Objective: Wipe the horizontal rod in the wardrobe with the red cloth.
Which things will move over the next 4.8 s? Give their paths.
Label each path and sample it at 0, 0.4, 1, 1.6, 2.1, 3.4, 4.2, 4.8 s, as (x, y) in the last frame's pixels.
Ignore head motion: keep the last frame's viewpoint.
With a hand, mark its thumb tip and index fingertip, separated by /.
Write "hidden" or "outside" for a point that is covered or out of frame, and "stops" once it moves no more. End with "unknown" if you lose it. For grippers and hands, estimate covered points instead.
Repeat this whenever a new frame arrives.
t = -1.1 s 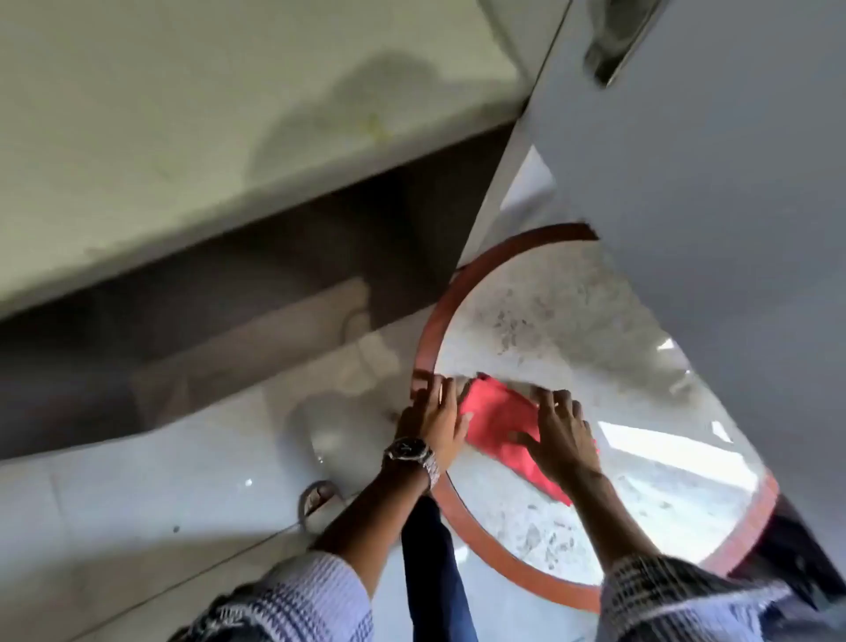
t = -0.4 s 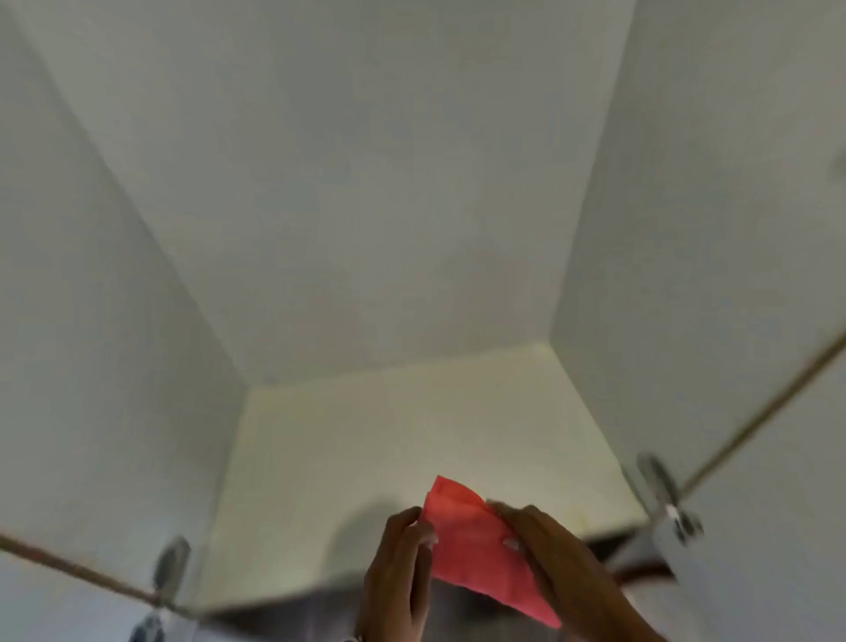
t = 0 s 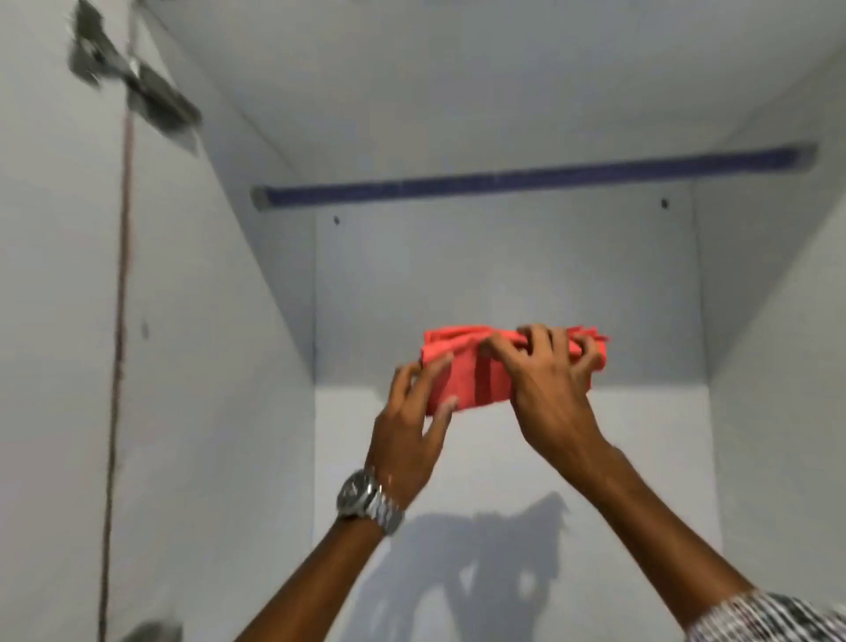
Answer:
red cloth: (509, 363) (420, 153) (421, 193) (716, 180) (733, 184) (568, 185) (752, 175) (397, 194)
left hand: (449, 396)/(446, 353) (368, 182)/(350, 140) (360, 238)/(312, 180) (570, 231)/(539, 168) (538, 234)/(513, 170) (441, 224)/(420, 164) (583, 231)/(579, 165) (342, 247)/(303, 186)
right hand: (535, 388)/(488, 349) (428, 164)/(391, 134) (386, 199)/(387, 165) (661, 174)/(662, 151) (682, 159)/(680, 144) (528, 197)/(524, 158) (685, 181)/(681, 142) (359, 209)/(358, 175)

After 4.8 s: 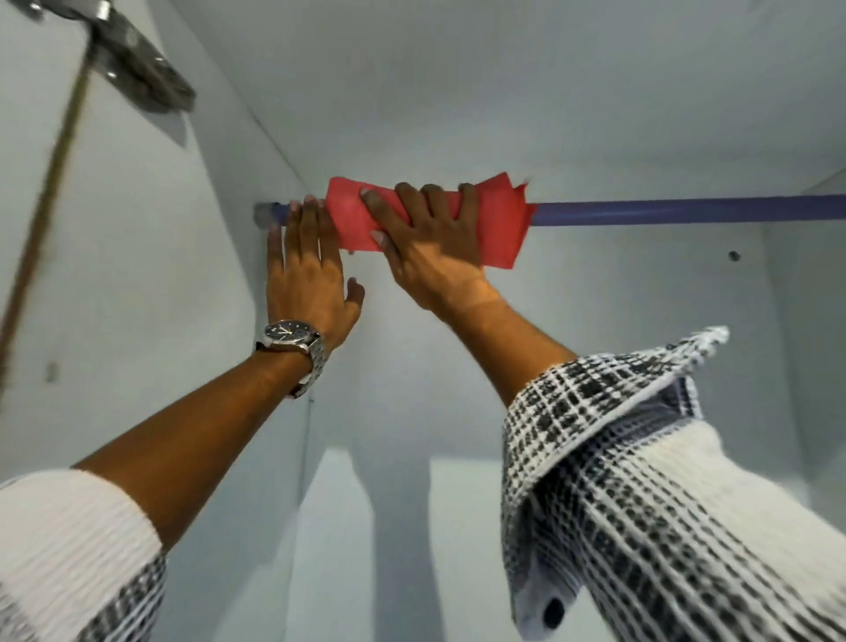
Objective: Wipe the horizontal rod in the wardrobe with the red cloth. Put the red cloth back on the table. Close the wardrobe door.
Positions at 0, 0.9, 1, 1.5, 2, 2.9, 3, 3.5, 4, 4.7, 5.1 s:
red cloth: (430, 220) (512, 399) outside hidden hidden hidden hidden hidden hidden hidden hidden
wardrobe door with black handle: (29, 119) (29, 119) (29, 119) (29, 119) (29, 119) (29, 119) (29, 119) (29, 119) (29, 119) outside outside
left hand: (356, 279)/(317, 202) (457, 406)/(485, 368) outside/(580, 603) unknown
right hand: (382, 234)/(384, 195) (586, 421)/(546, 373) outside/(661, 631) unknown

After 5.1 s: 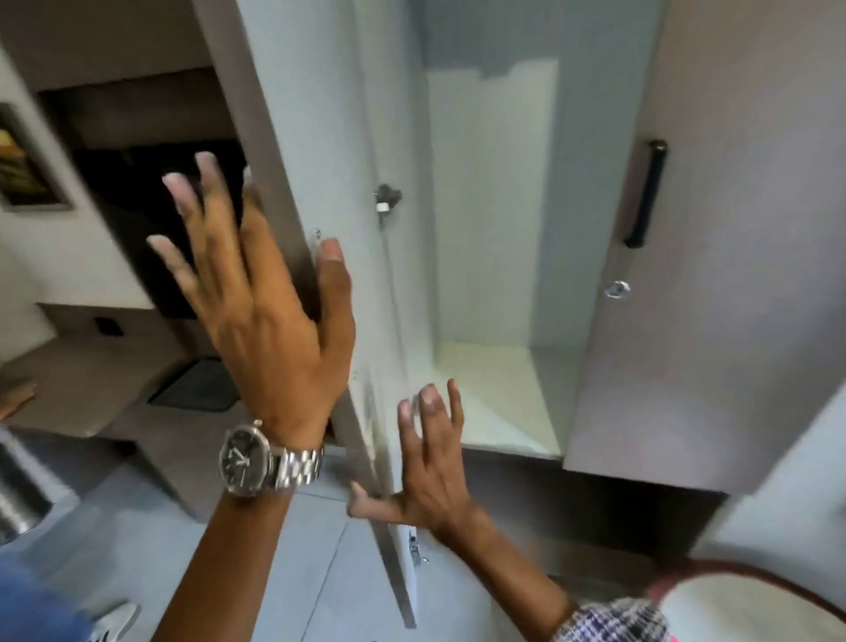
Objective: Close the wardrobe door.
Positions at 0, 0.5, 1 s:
wardrobe door with black handle: (324, 225) (466, 215) (458, 238)
left hand: (321, 235)/(246, 181) (648, 197)/(618, 145) (646, 178)/(608, 142)
right hand: (340, 476)/(398, 392) (588, 339)/(606, 303) (587, 309)/(598, 278)

